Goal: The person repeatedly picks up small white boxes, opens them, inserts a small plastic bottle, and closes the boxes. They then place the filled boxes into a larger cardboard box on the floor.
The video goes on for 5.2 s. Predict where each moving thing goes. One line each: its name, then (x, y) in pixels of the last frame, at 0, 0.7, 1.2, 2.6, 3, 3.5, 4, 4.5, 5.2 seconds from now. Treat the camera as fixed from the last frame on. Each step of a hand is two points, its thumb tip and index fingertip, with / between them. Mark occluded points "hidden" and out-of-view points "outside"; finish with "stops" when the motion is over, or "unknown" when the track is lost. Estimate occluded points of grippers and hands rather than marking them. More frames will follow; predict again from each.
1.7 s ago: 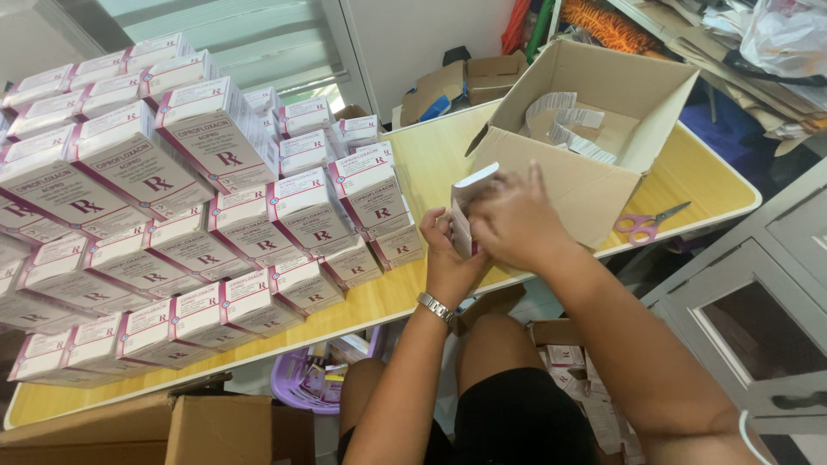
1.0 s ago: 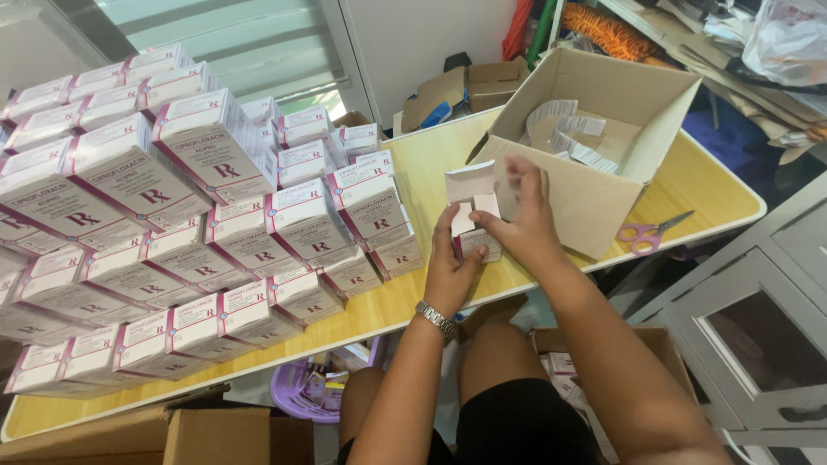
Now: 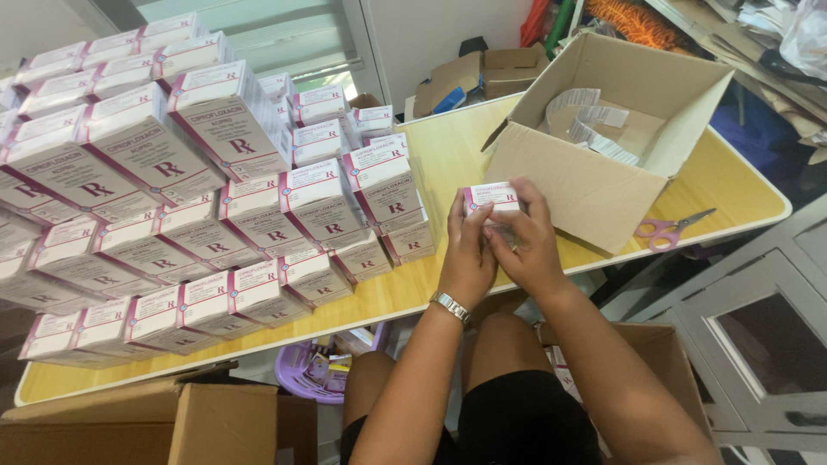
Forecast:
white and pink Rx medicine carton: (491, 207) (424, 127) (368, 134) (363, 130) stops
small open cardboard box of leaflets: (603, 139) (603, 139) (603, 139) (584, 99) (566, 96) (555, 176) stops
left hand: (490, 232)/(485, 200) (478, 260)/(454, 239) (449, 248)/(423, 237) (452, 353)/(450, 347) (460, 363)/(461, 354) (433, 348)/(434, 332) (131, 364)/(89, 332) outside outside
right hand: (490, 231)/(494, 214) (421, 140)/(427, 119) (416, 159)/(393, 121) (599, 213)/(587, 203) (582, 206)/(578, 194) (489, 257)/(484, 234) outside outside outside

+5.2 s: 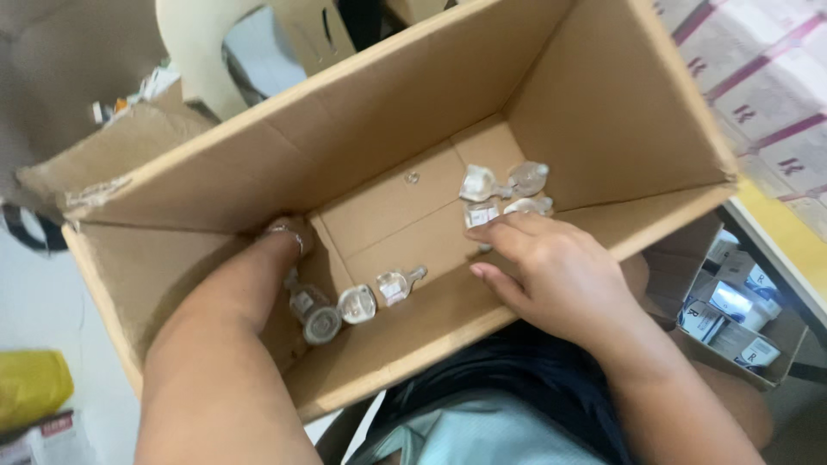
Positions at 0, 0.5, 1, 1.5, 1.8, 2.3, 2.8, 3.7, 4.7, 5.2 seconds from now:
small clear plastic bottle: hidden (508, 130) outside outside outside stops
left hand: (321, 263)/(332, 233) (507, 131)/(550, 77) outside outside outside outside outside (783, 445)/(782, 462) outside outside
right hand: (482, 273)/(485, 236) (513, 229)/(604, 132) outside outside outside outside (670, 439)/(678, 441) (652, 406)/(661, 402) outside outside

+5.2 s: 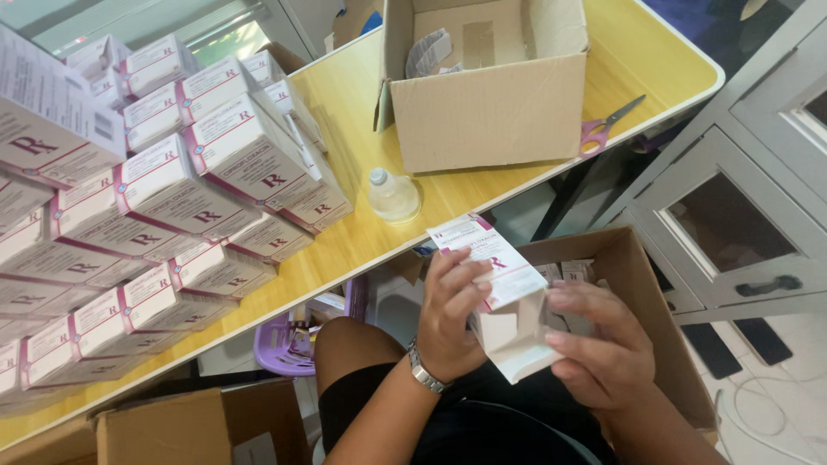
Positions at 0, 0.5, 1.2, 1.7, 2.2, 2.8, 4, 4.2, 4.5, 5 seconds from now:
white and pink Rx medicine carton: (498, 291) (472, 296) (446, 289) (431, 309) (381, 290) (343, 267) (396, 199) (392, 194) stops
small clear plastic bottle: (392, 195) (392, 195) (392, 195) (392, 195) (392, 195) (410, 184) (412, 206) (410, 205) (412, 197) (411, 192)
curled printed paper leaflet: hidden hidden hidden hidden hidden hidden (430, 67) (424, 77) (424, 45) (324, 104)
left hand: (519, 313)/(486, 285) (505, 330)/(477, 317) (472, 336)/(490, 333) (449, 369)/(400, 309) (406, 328)/(348, 331) (379, 307)/(304, 290) (420, 236)/(352, 208) (419, 231)/(348, 204) (408, 224)/(355, 198) (406, 222)/(358, 199)
right hand: (551, 373)/(556, 327) (521, 353)/(521, 334) (464, 344)/(475, 281) (475, 337)/(439, 284) (412, 276)/(411, 230) (403, 169)/(399, 148) (438, 48)/(422, 42) (437, 92)/(433, 80) (410, 64)/(439, 18) (356, 103)/(297, 44)

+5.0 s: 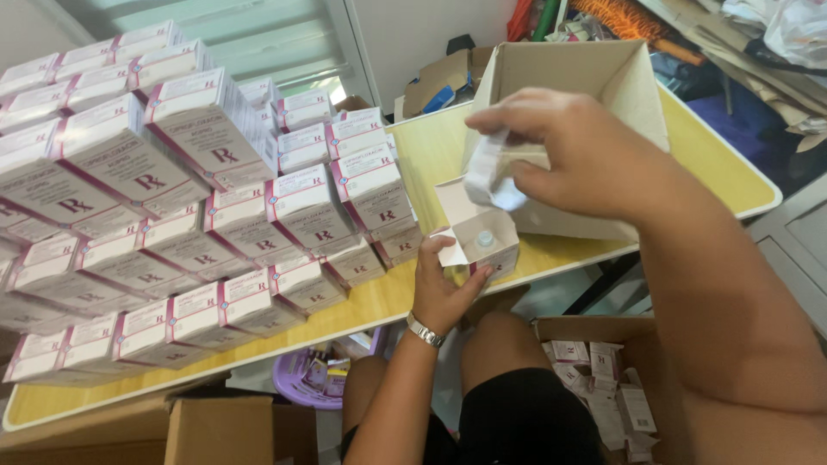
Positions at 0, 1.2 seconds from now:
curled printed paper leaflet: (488, 171) (470, 247)
right hand: (507, 173)/(473, 122) (478, 228)/(488, 222)

